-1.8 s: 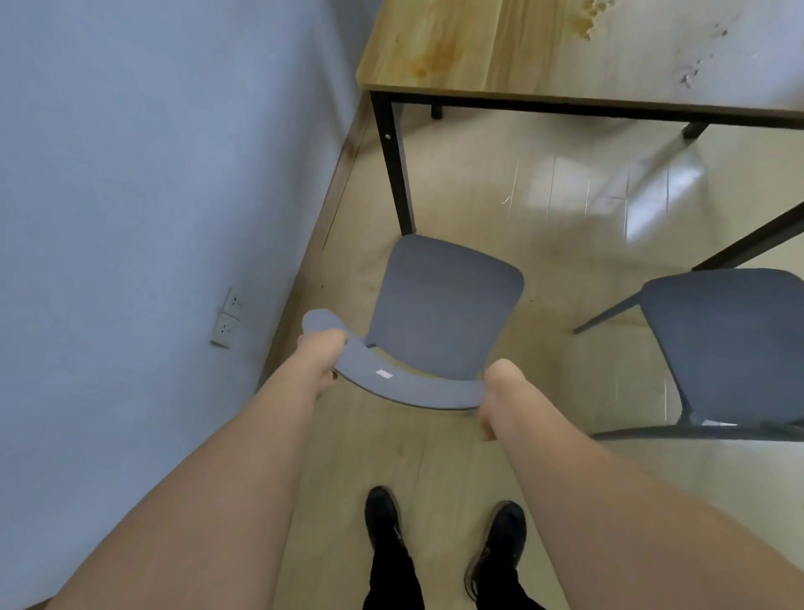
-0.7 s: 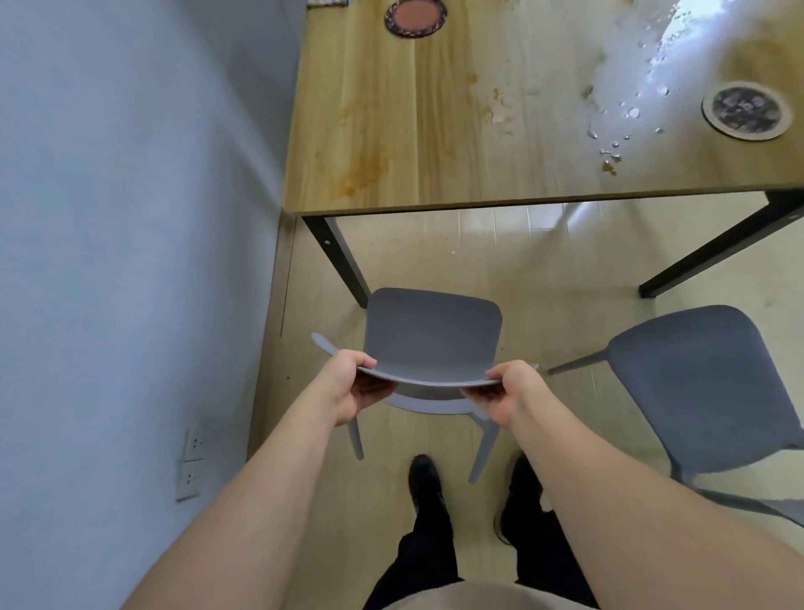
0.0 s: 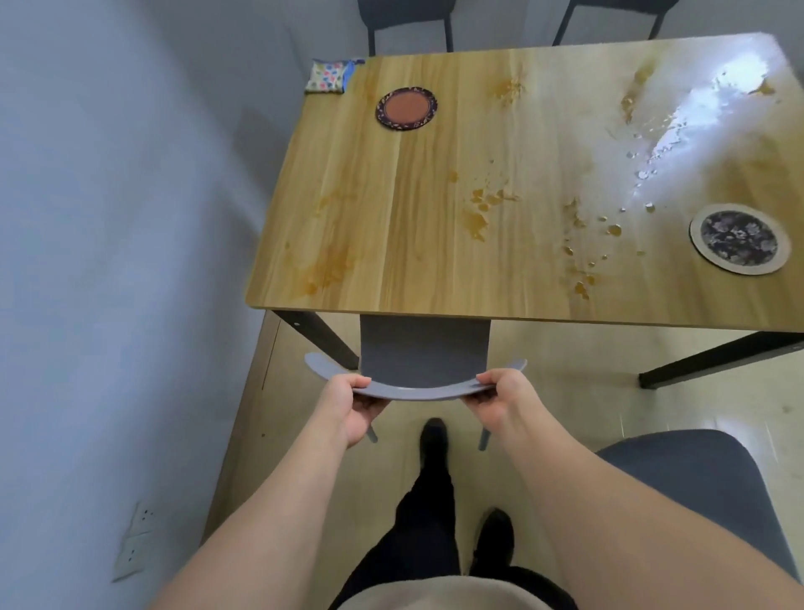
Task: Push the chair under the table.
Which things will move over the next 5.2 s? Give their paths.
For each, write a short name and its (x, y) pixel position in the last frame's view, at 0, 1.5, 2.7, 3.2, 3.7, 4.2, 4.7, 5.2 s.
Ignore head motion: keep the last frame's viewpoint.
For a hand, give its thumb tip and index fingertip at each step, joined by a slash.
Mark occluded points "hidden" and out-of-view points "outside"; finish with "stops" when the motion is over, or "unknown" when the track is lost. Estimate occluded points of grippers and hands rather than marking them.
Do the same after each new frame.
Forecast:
gray plastic chair with white sticker: (423, 377) (452, 353) stops
gray plastic chair: (703, 484) (703, 484) (703, 484) (690, 559) (755, 587) (751, 492) (717, 383) (711, 364)
left hand: (372, 387)/(373, 377) (406, 423)/(400, 418) outside unknown
right hand: (474, 385)/(476, 376) (530, 410)/(520, 412) outside outside outside outside outside outside/(784, 367)

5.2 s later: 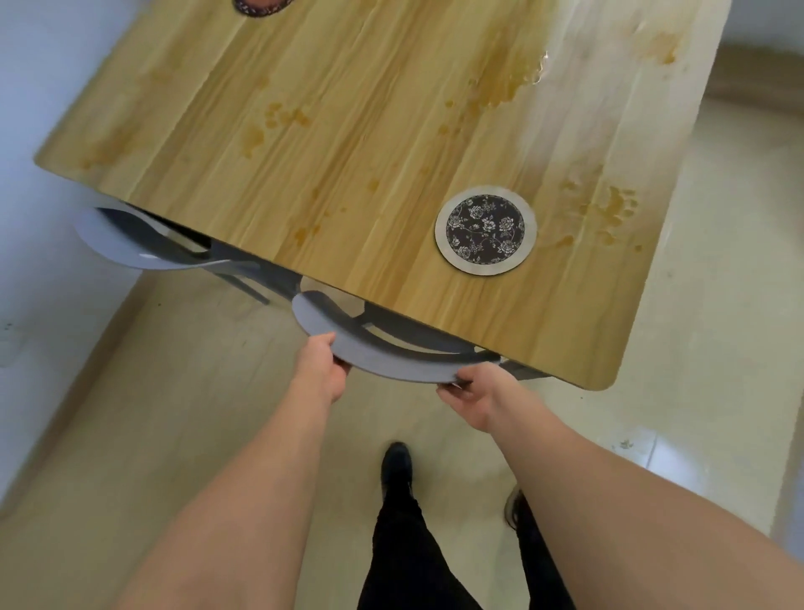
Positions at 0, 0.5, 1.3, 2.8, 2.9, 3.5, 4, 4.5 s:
gray plastic chair: (392, 352) (365, 341) stops
left hand: (339, 335)/(343, 328) (483, 285)/(446, 258) (741, 60)/(702, 46) outside outside outside outside outside
right hand: (456, 377)/(450, 377) (632, 313)/(611, 307) outside outside outside outside outside outside

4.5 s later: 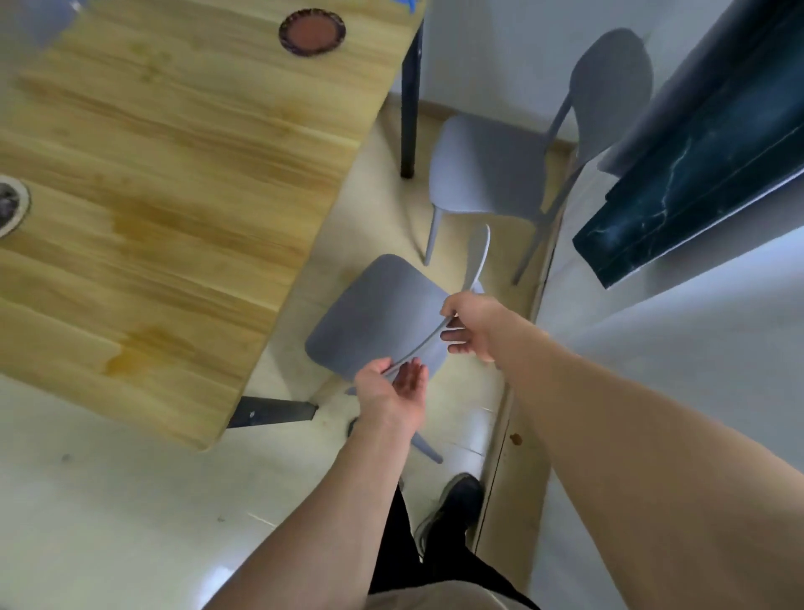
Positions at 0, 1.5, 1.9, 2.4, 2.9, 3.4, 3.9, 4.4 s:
gray plastic chair: (408, 325) (334, 227) stops
gray plastic chair: (528, 157) (528, 157) (528, 157) (526, 150) (520, 156) (485, 129) (442, 121) (427, 119)
left hand: (392, 359)/(407, 359) (357, 213)/(370, 209) (435, 115)/(445, 117) (494, 75)/(499, 83) (541, 69)/(546, 80) (504, 53)/(543, 72) (464, 42)/(467, 38) (423, 48)/(416, 51)
right hand: (442, 314)/(443, 315) (415, 175)/(410, 179) (492, 109)/(497, 96) (594, 61)/(623, 59) (610, 57)/(607, 79) (547, 28)/(542, 46) (469, 10)/(471, 12) (440, 16)/(434, 21)

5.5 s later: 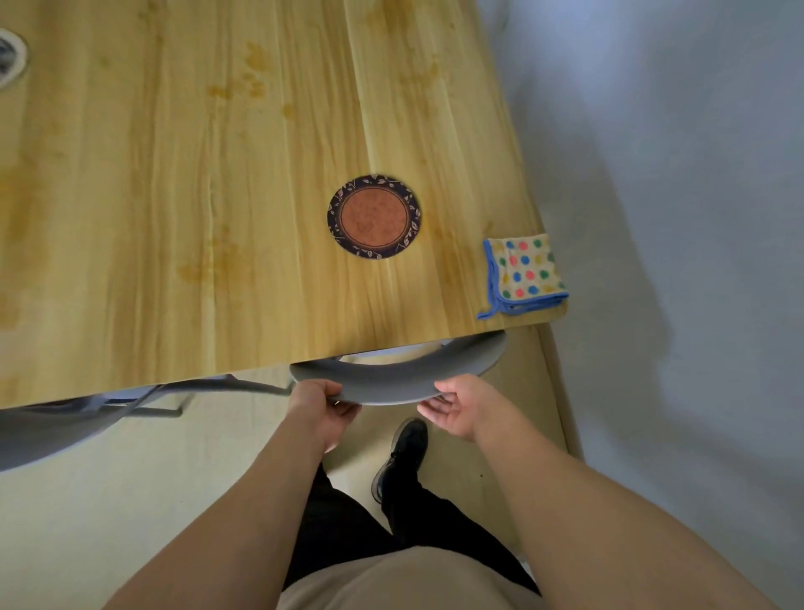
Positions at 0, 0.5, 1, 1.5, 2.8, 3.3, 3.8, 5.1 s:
gray plastic chair: (63, 425) (63, 425) (63, 425) (63, 425) (63, 425) (63, 425) (63, 425) outside
gray plastic chair: (396, 376) (397, 375) (394, 375) (405, 375) (439, 374) (428, 360) stops
left hand: (338, 400)/(339, 383) (339, 398)/(342, 385) (339, 399)/(339, 371) (349, 399)/(350, 376) (357, 387)/(365, 378) (212, 382)/(228, 384) (18, 453)/(41, 459) outside
right hand: (431, 392)/(426, 386) (431, 391)/(427, 383) (457, 368)/(460, 364) (472, 367)/(471, 365) (492, 348)/(498, 359) (332, 390)/(344, 391) (152, 443)/(174, 432) outside

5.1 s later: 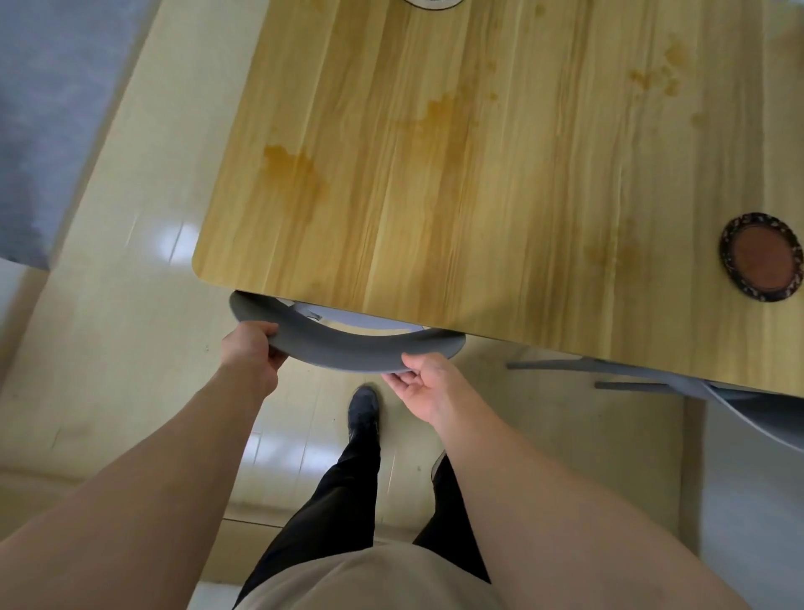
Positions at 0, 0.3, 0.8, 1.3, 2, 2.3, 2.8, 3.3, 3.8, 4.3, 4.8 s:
gray plastic chair: (345, 340) (349, 344) (357, 347) (368, 343) (330, 325) stops
left hand: (278, 333)/(275, 322) (257, 338)/(237, 319) (307, 335)/(319, 332) (277, 339)/(312, 342) (278, 216)/(315, 222) (292, 165)/(327, 181) (318, 72)/(357, 99) outside/(395, 2) outside outside outside
right hand: (396, 364)/(395, 353) (399, 370)/(397, 363) (401, 357)/(403, 350) (334, 362)/(340, 352) (274, 309)/(324, 325) (269, 233)/(315, 259) (273, 127)/(313, 165) outside/(340, 23) outside outside outside

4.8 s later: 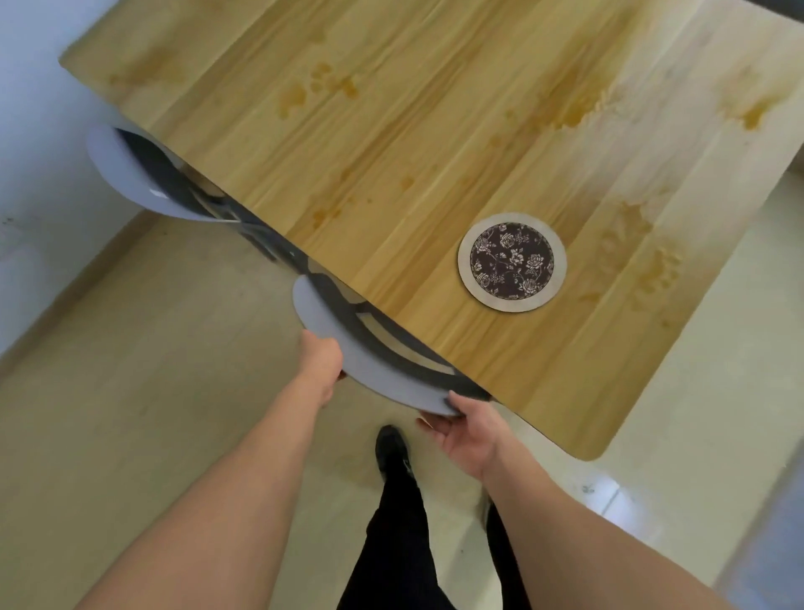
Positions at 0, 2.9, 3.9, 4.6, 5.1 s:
gray plastic chair with white sticker: (153, 182) (141, 184) (101, 150) (123, 143) (114, 138)
gray plastic chair: (377, 355) (435, 356) stops
left hand: (327, 344)/(334, 333) (80, 162)/(96, 172) (73, 123)/(77, 126) (72, 112)/(79, 110) (54, 94)/(68, 99)
right hand: (442, 397)/(430, 394) (175, 240)/(174, 245) (114, 198)/(118, 206) unknown

